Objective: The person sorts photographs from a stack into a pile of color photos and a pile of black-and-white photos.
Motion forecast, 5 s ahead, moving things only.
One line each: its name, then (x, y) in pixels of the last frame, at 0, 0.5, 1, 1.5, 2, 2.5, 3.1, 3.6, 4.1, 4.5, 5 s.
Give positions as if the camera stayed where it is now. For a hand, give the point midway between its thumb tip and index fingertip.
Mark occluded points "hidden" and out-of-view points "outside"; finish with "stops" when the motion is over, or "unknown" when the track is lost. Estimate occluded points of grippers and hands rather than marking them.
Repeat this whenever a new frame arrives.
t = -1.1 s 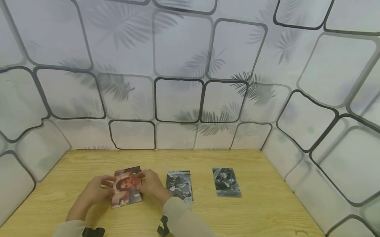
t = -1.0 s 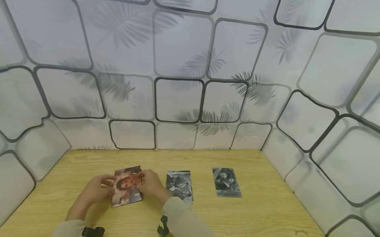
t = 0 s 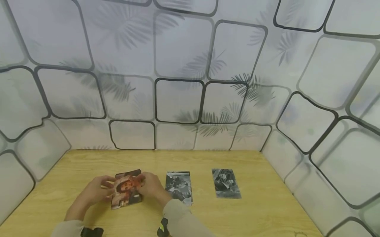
black-and-white photo of people: (179, 188) (179, 188) (179, 188) (179, 188) (179, 188) (179, 189) (179, 188) (178, 186) (183, 185) (194, 181) (209, 179)
left hand: (115, 185) (118, 179) (139, 182) (159, 183) (168, 184) (170, 184) (172, 182) (168, 180) (174, 182) (185, 183) (199, 181)
right hand: (138, 184) (143, 181) (166, 178) (181, 180) (185, 182) (186, 182) (186, 183) (188, 182) (193, 179) (203, 176) (218, 175)

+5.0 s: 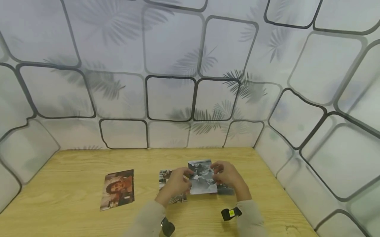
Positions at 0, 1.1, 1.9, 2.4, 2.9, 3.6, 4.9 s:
black-and-white photo of people: (202, 177) (220, 180) stops
color photo of people in white and dark clothes: (171, 186) (171, 186) (171, 186) (171, 186) (171, 186) (164, 179) (164, 178)
left hand: (192, 179) (208, 180) (210, 182) (205, 180) (175, 175) (159, 175) (158, 175)
right hand: (211, 172) (229, 175) (230, 176) (230, 167) (195, 172) (178, 172) (179, 175)

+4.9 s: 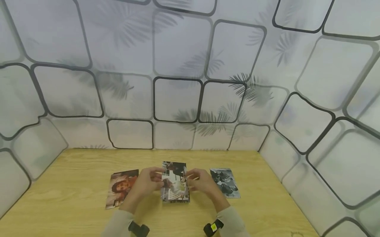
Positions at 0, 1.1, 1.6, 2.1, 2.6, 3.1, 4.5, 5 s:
color photo of people in white and dark clothes: (175, 181) (128, 180) (124, 185) (123, 186) stops
left hand: (165, 178) (118, 178) (114, 183) (114, 183) (114, 182) (116, 178) (166, 181) (169, 184)
right hand: (186, 178) (142, 178) (139, 183) (138, 183) (136, 183) (141, 183) (184, 177) (188, 179)

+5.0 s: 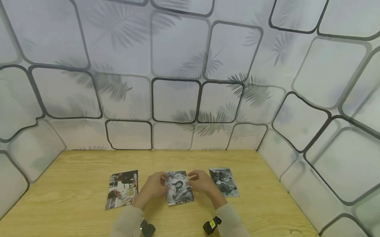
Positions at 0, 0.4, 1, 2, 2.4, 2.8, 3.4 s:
black-and-white photo of dark-haired woman: (179, 188) (179, 189) (181, 189) (198, 184) (212, 182) (218, 182) (223, 180)
left hand: (169, 184) (171, 184) (172, 183) (188, 181) (202, 180) (208, 180) (212, 180)
right hand: (187, 178) (187, 181) (190, 183) (207, 175) (220, 174) (227, 174) (231, 172)

